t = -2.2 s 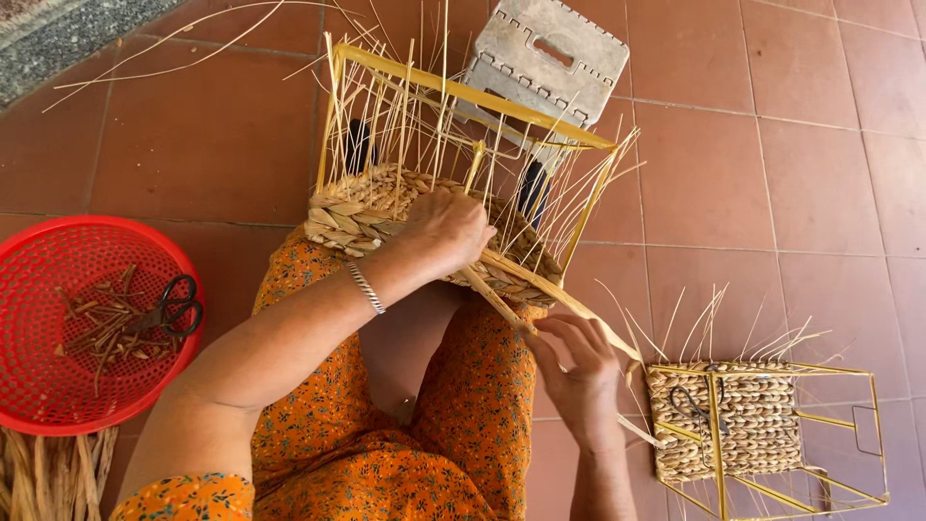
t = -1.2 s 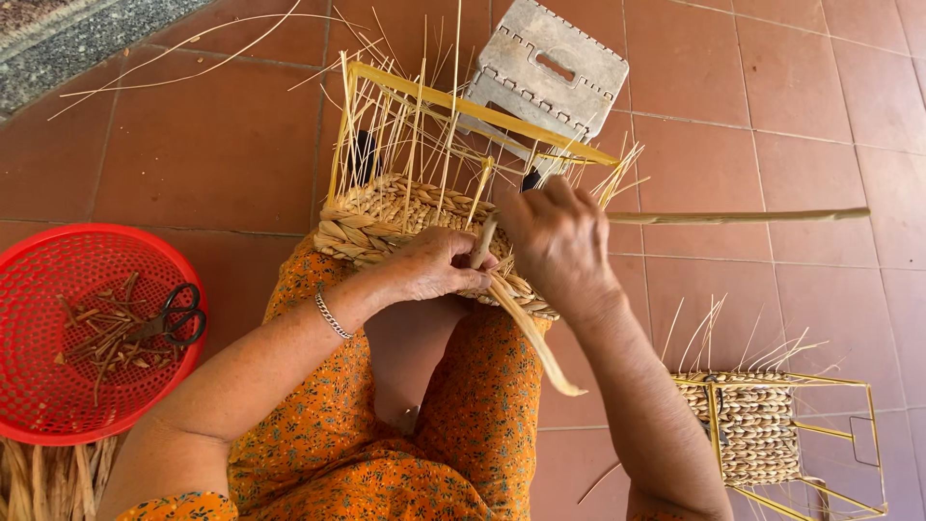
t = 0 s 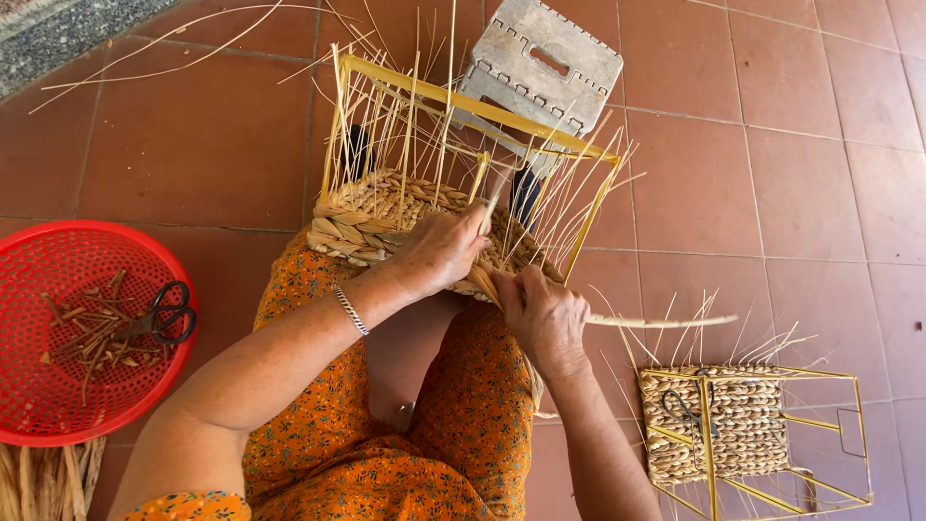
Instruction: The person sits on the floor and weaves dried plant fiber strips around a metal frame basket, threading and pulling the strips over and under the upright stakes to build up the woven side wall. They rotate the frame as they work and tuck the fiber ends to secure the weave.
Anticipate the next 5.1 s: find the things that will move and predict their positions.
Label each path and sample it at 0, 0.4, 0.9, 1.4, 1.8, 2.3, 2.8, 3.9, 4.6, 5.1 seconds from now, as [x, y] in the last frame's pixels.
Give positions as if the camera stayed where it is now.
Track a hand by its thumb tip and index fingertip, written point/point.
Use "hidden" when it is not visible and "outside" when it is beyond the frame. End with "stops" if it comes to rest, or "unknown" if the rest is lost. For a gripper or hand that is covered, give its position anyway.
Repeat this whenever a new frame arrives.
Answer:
thin pale dried fiber strip: [608, 320] [605, 348] [597, 346] [610, 358] [569, 303] [564, 330] [558, 319] [546, 330] [553, 347] [554, 323]
dried fiber strip with bent tip: [514, 318] [513, 313] [530, 305] [560, 348] [558, 344] [543, 331] [538, 327] [532, 341] [537, 341] [554, 318]
left hand: [491, 241]/[483, 224] [419, 206]/[411, 206] [454, 268]/[453, 261] [461, 263]/[455, 254] [462, 261]/[458, 246] [469, 255]/[471, 245] [485, 239]/[489, 210] [472, 291]/[489, 276] [491, 277]/[509, 263] [509, 278]/[513, 255]
right hand: [498, 271]/[524, 293] [512, 292]/[531, 293] [509, 294]/[521, 284] [516, 280]/[523, 277] [521, 269]/[524, 270] [510, 295]/[516, 288] [515, 295]/[522, 285] [527, 253]/[529, 226] [540, 262]/[531, 253] [539, 331]/[557, 292]

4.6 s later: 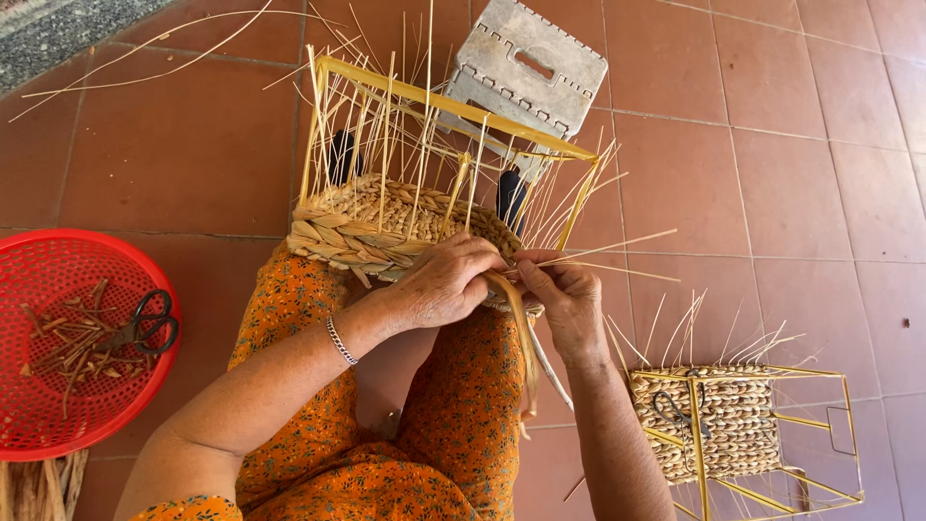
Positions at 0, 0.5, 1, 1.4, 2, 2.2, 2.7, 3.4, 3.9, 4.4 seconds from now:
thin pale dried fiber strip: [541, 350] [542, 326] [522, 369] [524, 384] [529, 379] [527, 387] [535, 390] [646, 289] [625, 300] [587, 325]
dried fiber strip with bent tip: [525, 344] [542, 322] [681, 353] [603, 285] [574, 309] [579, 331] [537, 300] [566, 347] [565, 352] [536, 364]
left hand: [479, 282]/[496, 267] [497, 282]/[500, 259] [492, 290]/[502, 258] [495, 264]/[503, 248] [479, 268]/[474, 260] [484, 257]/[480, 253] [481, 248]/[497, 241] [510, 301]/[500, 281] [501, 276]/[496, 269] [500, 254]/[490, 254]
right hand: [527, 266]/[519, 257] [527, 335]/[544, 296] [573, 256]/[587, 251] [583, 278]/[576, 281] [502, 251]/[527, 260] [509, 272]/[524, 288] [501, 334]/[528, 326] [564, 256]/[572, 253] [531, 274]/[554, 272] [522, 300]/[547, 311]

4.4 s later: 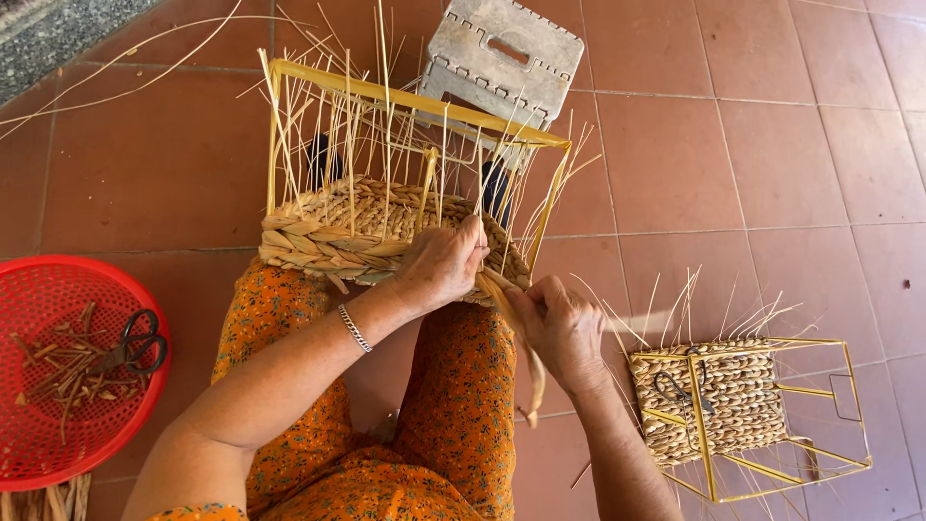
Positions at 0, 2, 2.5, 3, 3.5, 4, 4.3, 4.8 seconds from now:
partly woven basket on yellow metal frame: [405, 191] [436, 148] [409, 187] [409, 180] [404, 186] [404, 186] [405, 188] [396, 187]
thin pale dried fiber strip: [579, 311] hidden hidden [585, 298] [598, 296] [635, 291] [622, 318] [597, 295]
dried fiber strip with bent tip: [532, 355] hidden [557, 333] [557, 344] [537, 368] [529, 366] [537, 355] [535, 357]
long tapered dried fiber strip: hidden [138, 332] [480, 333] [607, 353] [606, 338] [635, 302] [629, 333] [662, 315]
left hand: [487, 247]/[476, 247] [162, 411]/[161, 399] [336, 384]/[338, 368] [483, 259]/[480, 236] [476, 281]/[471, 275] [481, 274]/[470, 274] [488, 243]/[486, 238] [479, 246]/[478, 182]
right hand: [511, 291]/[538, 301] [502, 240]/[494, 207] [636, 273]/[610, 263] unknown

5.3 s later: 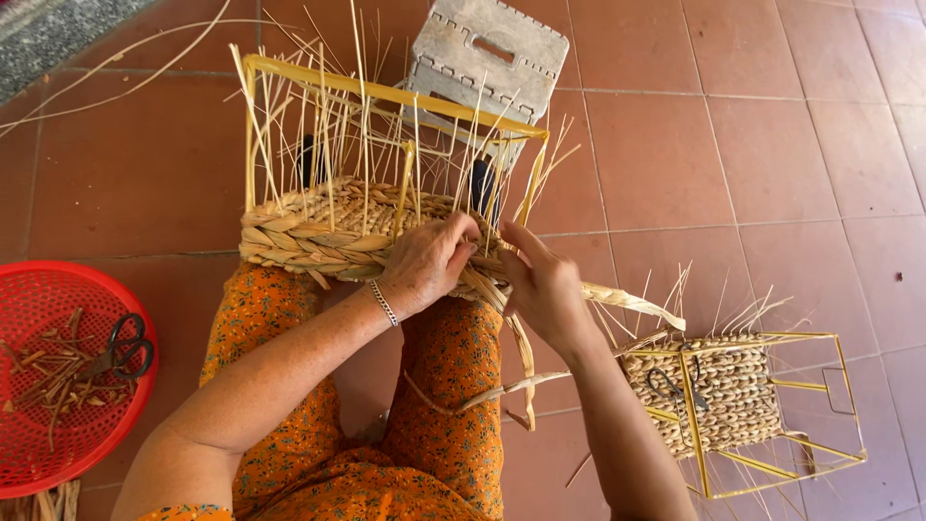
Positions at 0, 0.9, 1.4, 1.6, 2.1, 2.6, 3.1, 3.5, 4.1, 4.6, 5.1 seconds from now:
thin pale dried fiber strip: [586, 289] [569, 287] [566, 287] [561, 289] hidden hidden hidden hidden hidden hidden hidden
dried fiber strip with bent tip: [525, 355] [502, 338] [508, 343] [562, 297] [568, 259] [581, 282] [563, 325] [570, 320] [568, 310] [565, 326] [535, 297]
long tapered dried fiber strip: [629, 301] [608, 298] [601, 293] [558, 289] [594, 334] [603, 314] [572, 303] [571, 300] [550, 148] [558, 97] [553, 115]
left hand: [469, 245]/[468, 230] [485, 259]/[492, 257] [474, 258]/[491, 243] [463, 270]/[494, 243] [497, 264]/[493, 252] [479, 268]/[468, 266] [492, 252]/[490, 232] [497, 252]/[510, 226] [497, 254]/[494, 225] [518, 250]/[518, 222] [500, 248]/[501, 240]
right hand: [510, 259]/[507, 231] [510, 378]/[526, 339] [509, 346]/[516, 320] [547, 302]/[555, 291] [560, 256]/[562, 262] [499, 264]/[532, 265] [541, 297]/[560, 287] [569, 311]/[576, 301] [531, 252]/[541, 255] [543, 195]/[526, 176] [545, 194]/[530, 194]

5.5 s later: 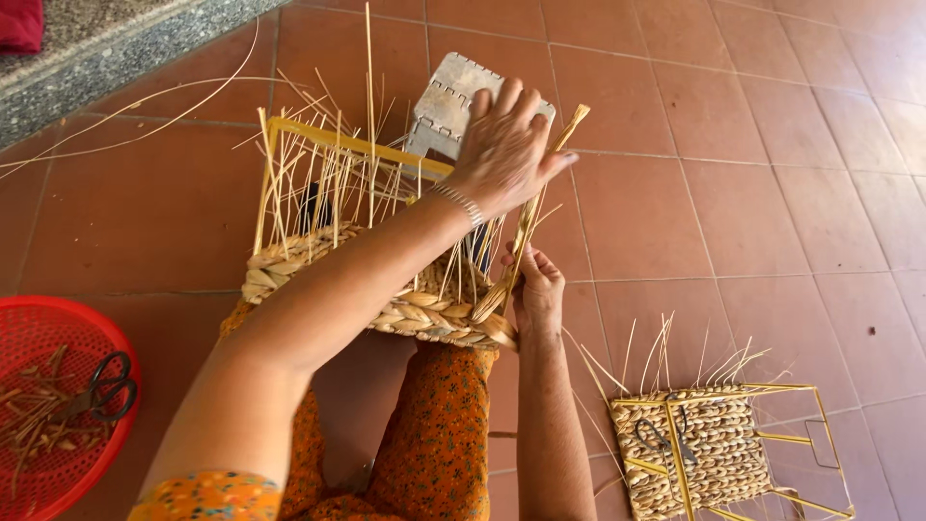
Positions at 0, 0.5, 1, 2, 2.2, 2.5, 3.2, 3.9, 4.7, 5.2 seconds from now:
partly woven basket on yellow metal frame: [391, 234] [394, 237] [394, 237] [412, 236] [410, 236] [412, 229] [412, 235] [416, 235] [412, 243] [413, 244]
long tapered dried fiber strip: [538, 195] [536, 217] [517, 252] [601, 384] [599, 405] [540, 323] stops
left hand: [563, 165]/[529, 141] [485, 91]/[483, 101] [268, 143]/[279, 139] [409, 154]/[406, 160] [410, 159]/[408, 180] [424, 158]/[408, 175] [459, 172]/[456, 176] [456, 170]/[475, 163] [400, 146]/[377, 170] [400, 146]/[380, 164]
right hand: [524, 245]/[513, 246] [561, 285]/[554, 284] [607, 314]/[595, 311] [642, 423]/[656, 428] [611, 435]/[632, 434] [615, 311]/[618, 304] [517, 184]/[522, 188] [493, 180]/[493, 174] [508, 180]/[511, 175] [511, 181]/[513, 178]

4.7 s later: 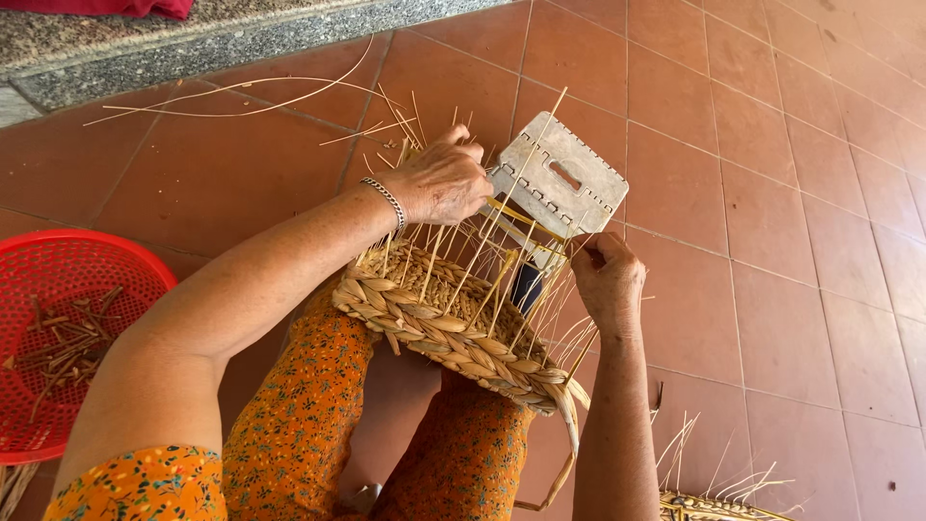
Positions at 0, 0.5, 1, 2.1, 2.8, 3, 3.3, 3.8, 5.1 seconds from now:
left hand: [480, 187]/[453, 203] [481, 188]/[459, 200] [489, 198]/[470, 216] [476, 189]/[468, 199] [477, 192]/[451, 193] [451, 179]/[432, 181] [434, 166]/[440, 165] [435, 168]/[441, 139] [466, 286]/[472, 245]
right hand: [574, 246]/[578, 242] [576, 248]/[579, 245] [575, 247]/[578, 246] [579, 248]/[585, 248] [578, 249]/[585, 249] [578, 248]/[585, 248] [579, 250]/[586, 250] [588, 246]/[590, 259] [555, 333]/[579, 309]

